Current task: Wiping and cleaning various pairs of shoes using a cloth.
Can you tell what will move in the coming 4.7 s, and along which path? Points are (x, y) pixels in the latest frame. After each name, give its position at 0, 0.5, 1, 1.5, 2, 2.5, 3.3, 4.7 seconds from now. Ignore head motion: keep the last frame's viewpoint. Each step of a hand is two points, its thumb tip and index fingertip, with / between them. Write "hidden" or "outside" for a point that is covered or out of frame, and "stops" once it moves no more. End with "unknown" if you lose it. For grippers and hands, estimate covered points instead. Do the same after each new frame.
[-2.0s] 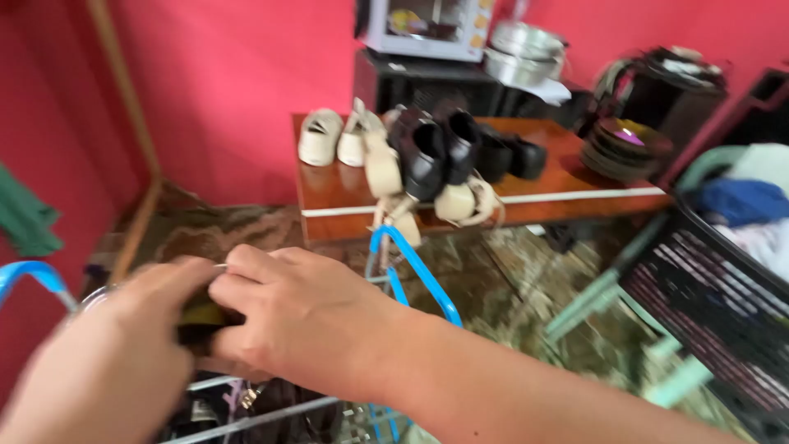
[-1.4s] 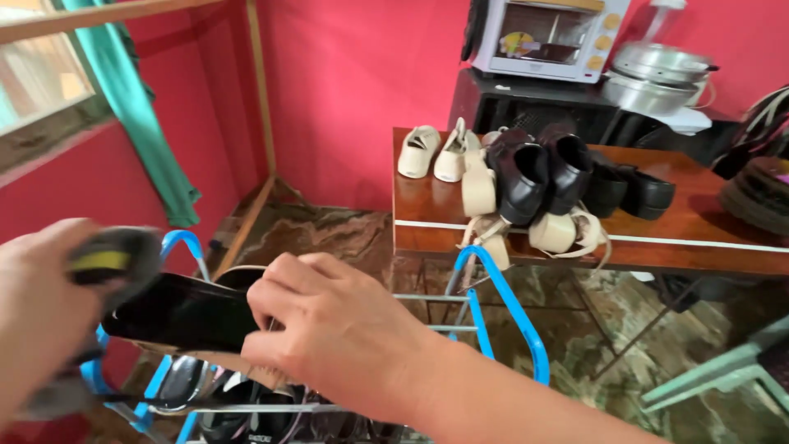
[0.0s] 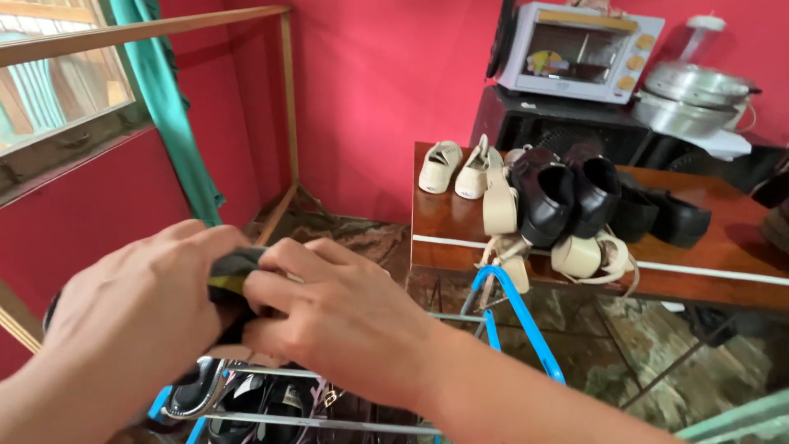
grey and yellow cloth: (232, 284) (193, 318) (208, 315) (125, 287) (226, 303) (99, 260) (102, 111) (139, 225)
beige patterned mule shoe: (232, 343) (243, 346) (262, 317) (271, 316) (315, 342) (337, 316) (270, 182) (339, 260)
left hand: (212, 309)/(238, 256) (187, 343)/(213, 299) (212, 346)/(214, 306) (160, 295)/(155, 255) (204, 308)/(192, 259) (143, 239)/(139, 223) (163, 158)/(149, 104) (210, 233)/(217, 141)
right hand: (274, 350)/(274, 352) (283, 376)/(285, 368) (324, 343)/(305, 337) (333, 367)/(309, 347) (369, 392)/(345, 360) (325, 294)/(341, 277) (405, 132)/(267, 142) (241, 354)/(264, 243)

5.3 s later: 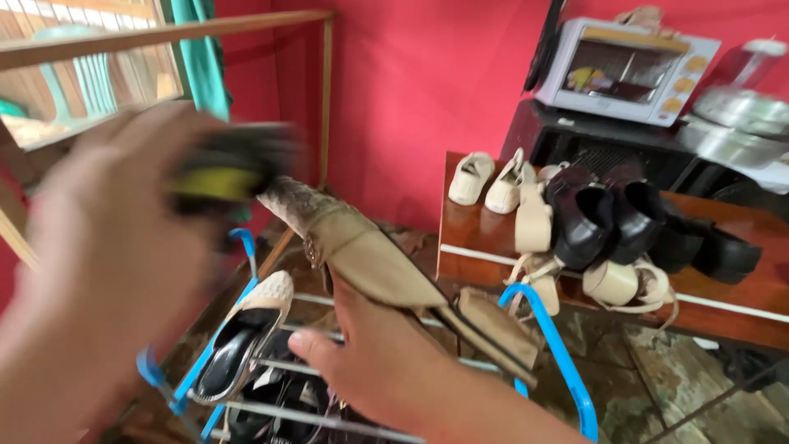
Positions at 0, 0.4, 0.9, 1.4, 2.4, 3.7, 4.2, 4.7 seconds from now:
grey and yellow cloth: (224, 183) (191, 197) (267, 222) (341, 302) (282, 293) (300, 189) (229, 169) (301, 224)
beige patterned mule shoe: (382, 269) (384, 267) (390, 261) (378, 192) (362, 179) (374, 132) (323, 188) (356, 145)
left hand: (229, 236)/(282, 148) (183, 244)/(219, 154) (227, 239)/(246, 163) (287, 280)/(306, 213) (286, 262)/(254, 209) (298, 218)/(261, 137) (214, 173)/(202, 106) (274, 214)/(270, 147)
right hand: (292, 336)/(322, 236) (308, 328)/(333, 250) (289, 326)/(301, 242) (442, 157)/(341, 172) (467, 122)/(356, 126) (407, 117)/(383, 91) (416, 132)/(302, 132) (441, 88)/(288, 135)

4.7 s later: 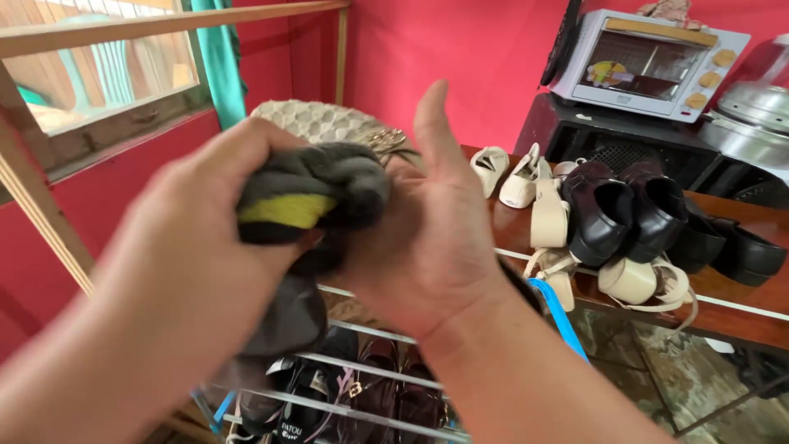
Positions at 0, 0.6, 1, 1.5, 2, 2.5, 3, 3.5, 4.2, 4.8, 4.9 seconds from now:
grey and yellow cloth: (302, 222) (137, 161) (141, 183) (285, 171) (232, 182) (189, 187) (233, 208) (184, 159) (264, 174) (173, 138) (300, 208)
beige patterned mule shoe: (357, 142) (354, 177) (351, 241) (389, 268) (397, 249) (359, 265) (353, 264) (347, 214) (356, 253) (282, 235) (278, 268)
left hand: (275, 212)/(271, 144) (185, 112)/(152, 70) (210, 112)/(159, 73) (338, 189)/(270, 121) (257, 199)/(286, 132) (218, 209)/(226, 158) (211, 227)/(208, 151) (171, 162)/(148, 88) (194, 172)/(182, 89) (216, 190)/(187, 132) (235, 214)/(228, 138)
right hand: (445, 84)/(289, 131) (293, 230)/(286, 191) (228, 356)/(240, 232) (263, 360)/(257, 273) (256, 370)/(260, 259) (234, 364)/(251, 283) (213, 347)/(219, 281) (213, 308)/(200, 236) (205, 315)/(200, 241) (369, 164)/(255, 195) (380, 165)/(262, 195)

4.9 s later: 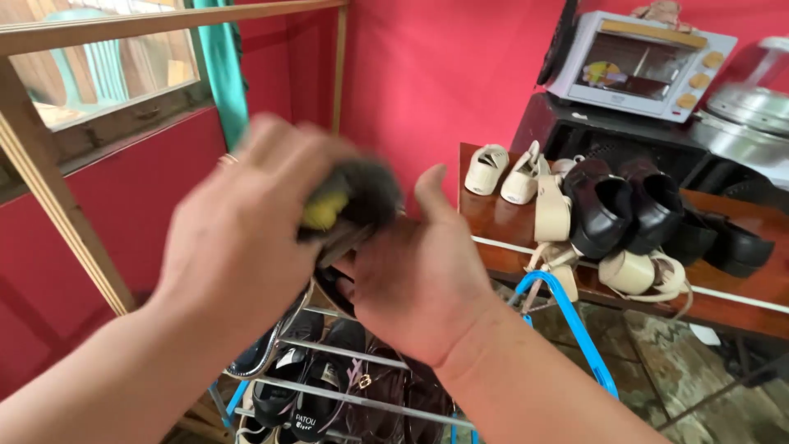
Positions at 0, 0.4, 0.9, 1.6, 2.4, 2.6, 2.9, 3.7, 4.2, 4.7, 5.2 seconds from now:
grey and yellow cloth: (345, 203) (327, 244) (339, 281) (263, 184) (283, 268) (228, 204) (257, 264) (262, 208) (267, 242) (258, 236) (298, 266)
beige patterned mule shoe: (339, 259) (370, 201) (415, 207) (379, 228) (415, 244) (395, 236) (384, 282) (314, 311) (348, 319) (394, 300) (394, 301)
left hand: (284, 208)/(282, 135) (322, 251)/(321, 206) (353, 272)/(346, 234) (292, 181)/(261, 145) (308, 246)/(312, 199) (255, 187)/(225, 143) (288, 258)/(284, 204) (274, 187)/(265, 139) (290, 209)/(295, 168) (315, 203)/(302, 173) (351, 261)/(350, 229)
right hand: (432, 163)/(330, 190) (467, 140)/(343, 172) (525, 166)/(456, 155) (486, 193)/(377, 185) (365, 236)/(343, 236) (321, 252)/(326, 244) (340, 302)/(350, 299) (297, 432)/(311, 399) (344, 433)/(370, 390) (384, 391)/(412, 357) (379, 391)/(382, 360)

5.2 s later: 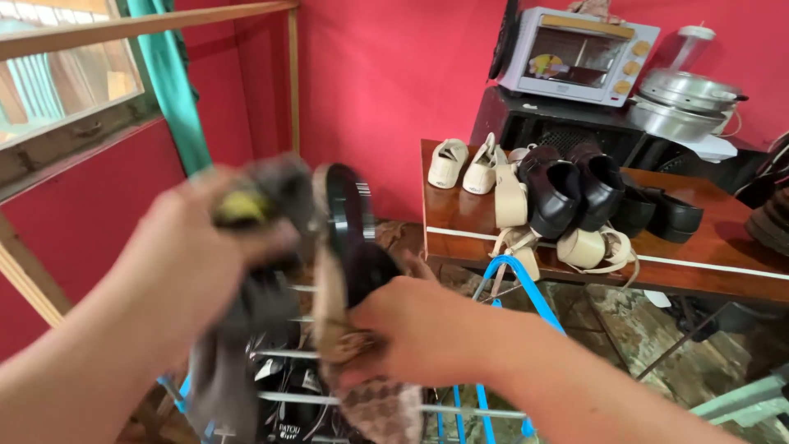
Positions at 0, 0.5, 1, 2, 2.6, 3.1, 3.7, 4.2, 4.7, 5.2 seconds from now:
grey and yellow cloth: (253, 271) (238, 235) (231, 186) (315, 233) (229, 139) (318, 228) (259, 209) (221, 219) (243, 145) (259, 193)
beige patterned mule shoe: (355, 296) (337, 269) (344, 232) (381, 250) (323, 200) (381, 278) (361, 254) (331, 209) (308, 214) (327, 195)
left hand: (307, 260)/(304, 229) (295, 218)/(280, 191) (255, 225)/(234, 196) (240, 243)/(292, 181) (253, 207)/(255, 136) (277, 251)/(329, 173) (196, 241)/(255, 154) (228, 252)/(242, 182) (233, 190)/(207, 131) (213, 199)/(224, 127)
right hand: (345, 385)/(348, 354) (313, 338)/(337, 317) (349, 278)/(332, 261) (291, 281)/(278, 215) (433, 142)/(299, 165) (278, 335)/(290, 292) (279, 322)/(298, 250) (338, 318)/(310, 208) (357, 165)/(311, 181) (277, 228)/(259, 193)

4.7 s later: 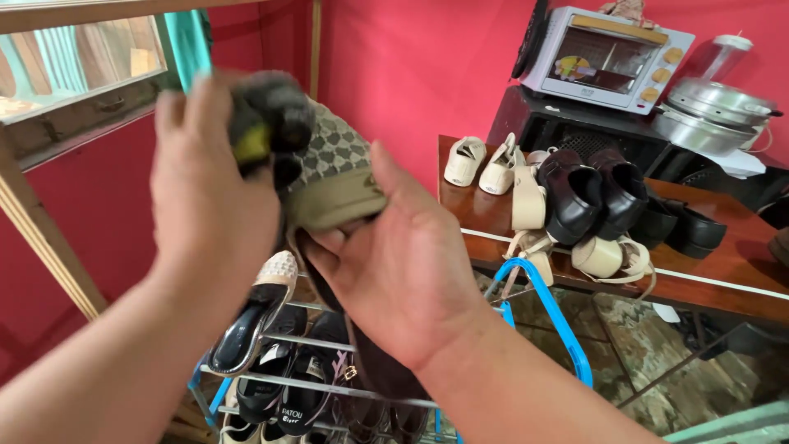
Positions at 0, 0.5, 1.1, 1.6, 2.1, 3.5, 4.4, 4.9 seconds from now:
grey and yellow cloth: (269, 130) (281, 179) (263, 201) (319, 316) (313, 225) (183, 162) (210, 138) (238, 240)
beige patterned mule shoe: (333, 203) (353, 186) (336, 174) (371, 214) (374, 196) (340, 203) (360, 212) (403, 174)
left hand: (255, 175)/(235, 113) (235, 182)/(252, 110) (229, 220)/(240, 151) (291, 305)/(307, 248) (290, 240)/(316, 182) (187, 139)/(201, 66) (232, 193)/(241, 109) (230, 281)/(224, 214)
right hand: (387, 157)/(339, 170) (304, 216)/(284, 180) (331, 209)/(317, 179) (408, 165)/(381, 165) (407, 165)/(382, 163) (265, 213)/(250, 175) (403, 183)/(375, 180) (433, 173)/(406, 142)

